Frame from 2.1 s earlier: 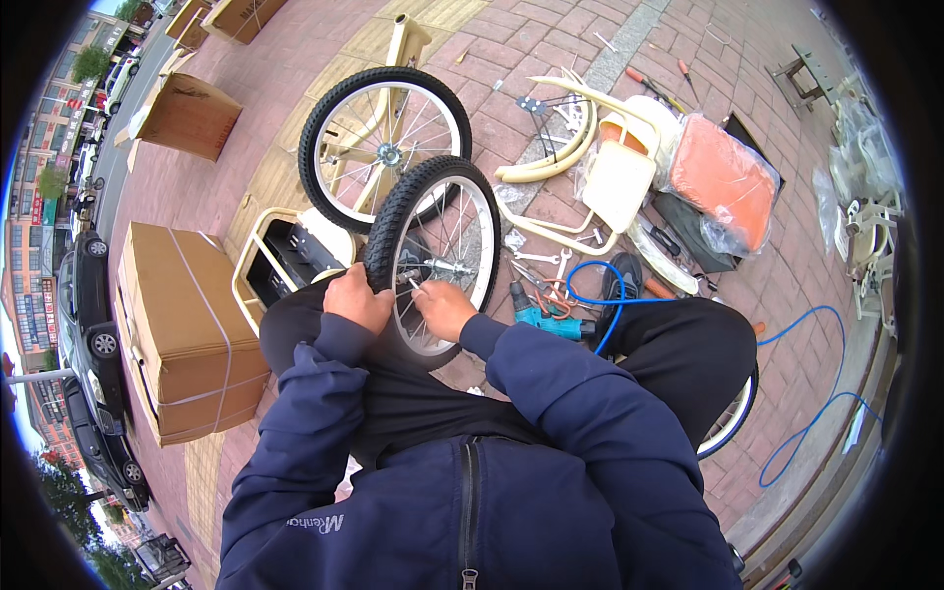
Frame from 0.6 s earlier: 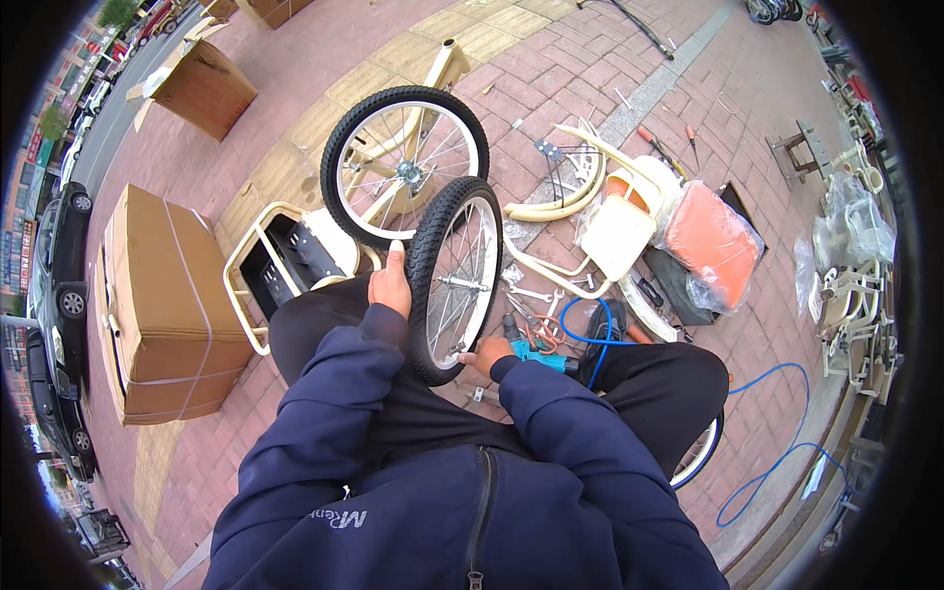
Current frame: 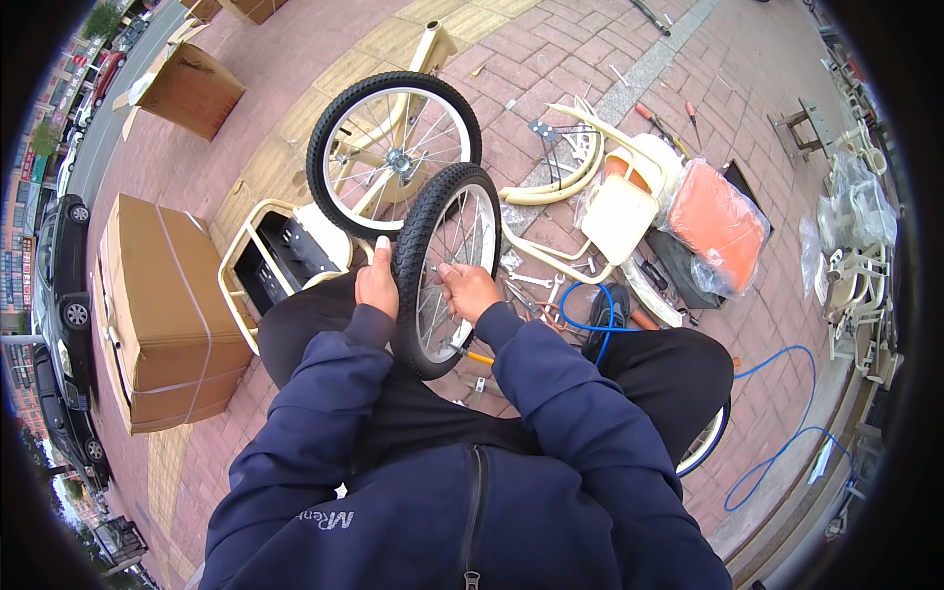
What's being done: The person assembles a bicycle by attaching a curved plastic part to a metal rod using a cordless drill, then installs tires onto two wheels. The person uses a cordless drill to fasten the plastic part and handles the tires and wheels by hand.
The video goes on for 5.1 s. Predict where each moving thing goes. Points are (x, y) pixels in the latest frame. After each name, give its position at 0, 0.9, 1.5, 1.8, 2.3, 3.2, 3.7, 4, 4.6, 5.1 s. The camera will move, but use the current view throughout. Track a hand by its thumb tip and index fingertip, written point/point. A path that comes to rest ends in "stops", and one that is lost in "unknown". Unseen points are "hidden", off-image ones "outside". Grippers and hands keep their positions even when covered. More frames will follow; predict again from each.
white-rimmed wheel with black tire: (448, 271) (471, 280) (456, 274) (456, 274) (454, 274) (456, 275) (456, 274) (455, 274) (459, 272) (464, 265)
left hand: (384, 243)/(391, 268) (467, 293)/(471, 294) (415, 257)/(427, 272) (413, 259)/(424, 277) (417, 264)/(427, 284) (419, 266)/(426, 284) (424, 268)/(429, 288) (425, 267)/(430, 287) (436, 266)/(437, 288) (452, 263)/(446, 287)
right hand: (443, 269)/(436, 284) (469, 279)/(469, 282) (462, 279)/(456, 275) (441, 275)/(434, 276) (440, 266)/(430, 281) (448, 264)/(431, 283) (449, 265)/(433, 283) (450, 265)/(435, 281) (456, 270)/(443, 277) (469, 264)/(453, 268)

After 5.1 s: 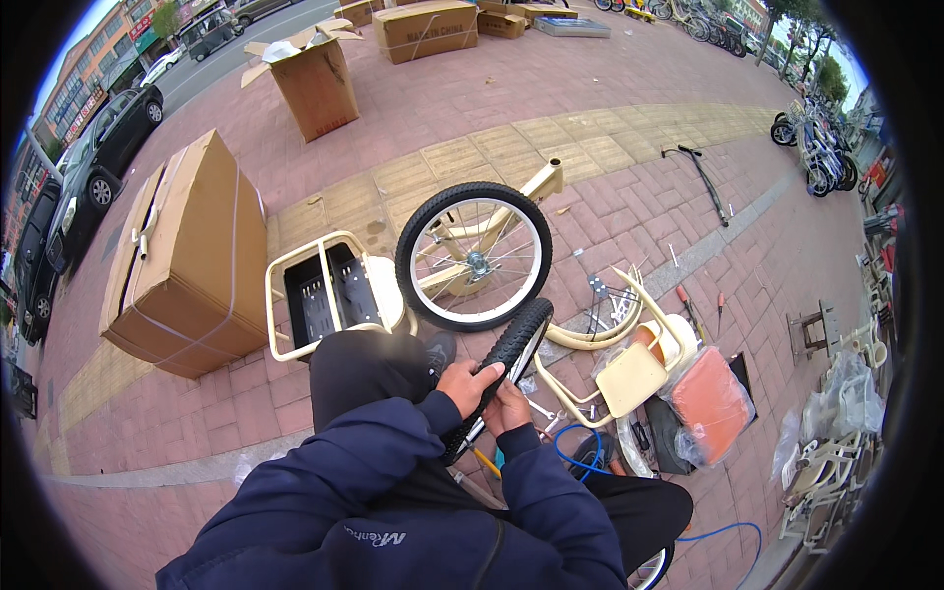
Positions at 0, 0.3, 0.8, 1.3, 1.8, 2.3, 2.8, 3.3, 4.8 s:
white-rimmed wheel with black tire: (501, 372) (504, 374) (502, 373) (501, 377) (499, 378) (499, 378) (486, 377) (480, 375) (494, 309)
left hand: (499, 367)/(479, 383) (499, 367)/(482, 382) (500, 368)/(482, 383) (500, 369)/(483, 386) (501, 368)/(484, 386) (501, 369)/(485, 386) (478, 363)/(468, 379) (472, 361)/(468, 377) (505, 272)/(490, 274)
right hand: (503, 373)/(488, 370) (500, 376)/(487, 370) (503, 376)/(487, 371) (499, 376)/(486, 372) (498, 378)/(488, 373) (496, 376)/(485, 374) (497, 370)/(478, 378) (490, 368)/(472, 378) (522, 391)/(525, 392)

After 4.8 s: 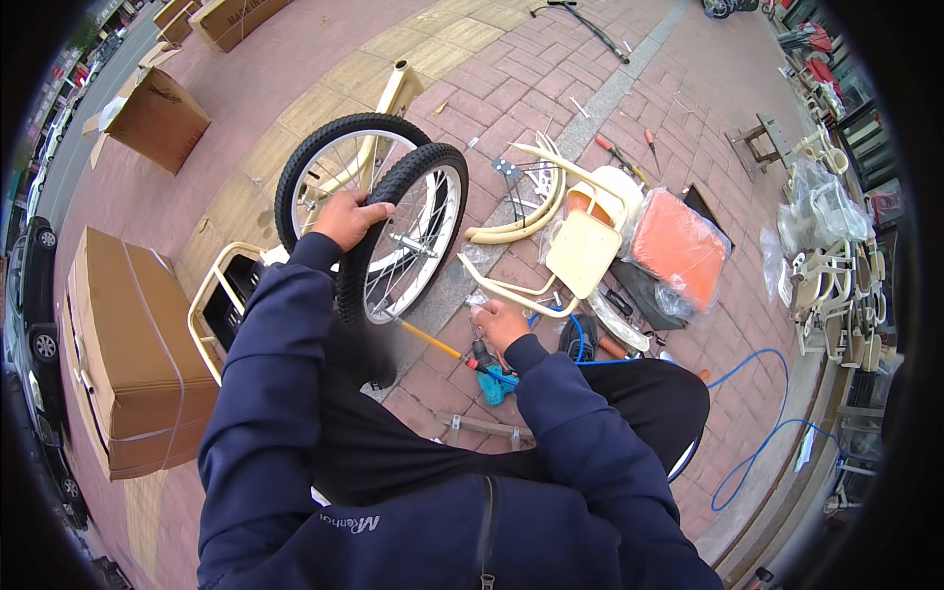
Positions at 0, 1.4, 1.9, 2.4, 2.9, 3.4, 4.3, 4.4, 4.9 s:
white-rimmed wheel with black tire: (404, 243) (391, 209) stops
white-rimmed wheel with black tire: (687, 454) (687, 454) (638, 437) (706, 443) (790, 246) (480, 302) (437, 300) (436, 302) (432, 325)
yellow air inflator nozzle on blue hose: (429, 339) (441, 256) (439, 274) (452, 275) (488, 302) (462, 359) (410, 313) (421, 364) (467, 322)
left hand: (388, 206)/(377, 215) (487, 230)/(487, 241) (481, 241)/(477, 252) (490, 248)/(487, 261) (519, 333)/(515, 313) (478, 401)/(476, 363) (438, 318)/(445, 332) (436, 328)/(446, 332) (399, 335)/(412, 337)
right hand: (473, 314)/(477, 311) (709, 343)/(709, 336) (572, 431)/(596, 432) (700, 450)/(698, 451) (802, 342)/(780, 292) (533, 188)/(500, 225) (434, 390)/(441, 349) (427, 390)/(435, 349) (453, 351)/(449, 342)

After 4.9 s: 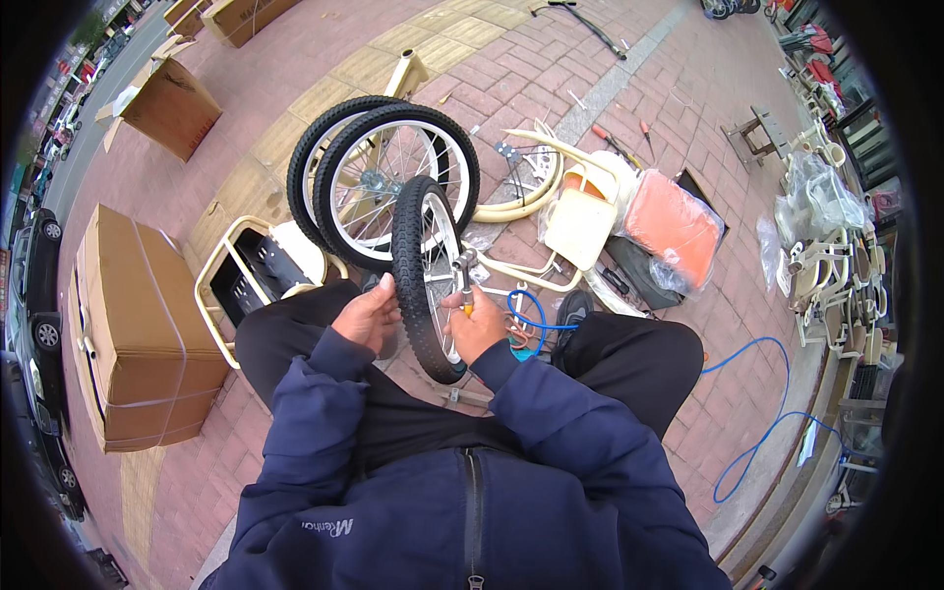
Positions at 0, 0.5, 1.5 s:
yellow air inflator nozzle on blue hose: (466, 295) (425, 314) (444, 365)
left hand: (399, 286)/(412, 293) (400, 325)/(396, 313) (390, 295)/(386, 309)
right hand: (451, 310)/(447, 302) (410, 311)/(412, 323) (409, 305)/(412, 318)

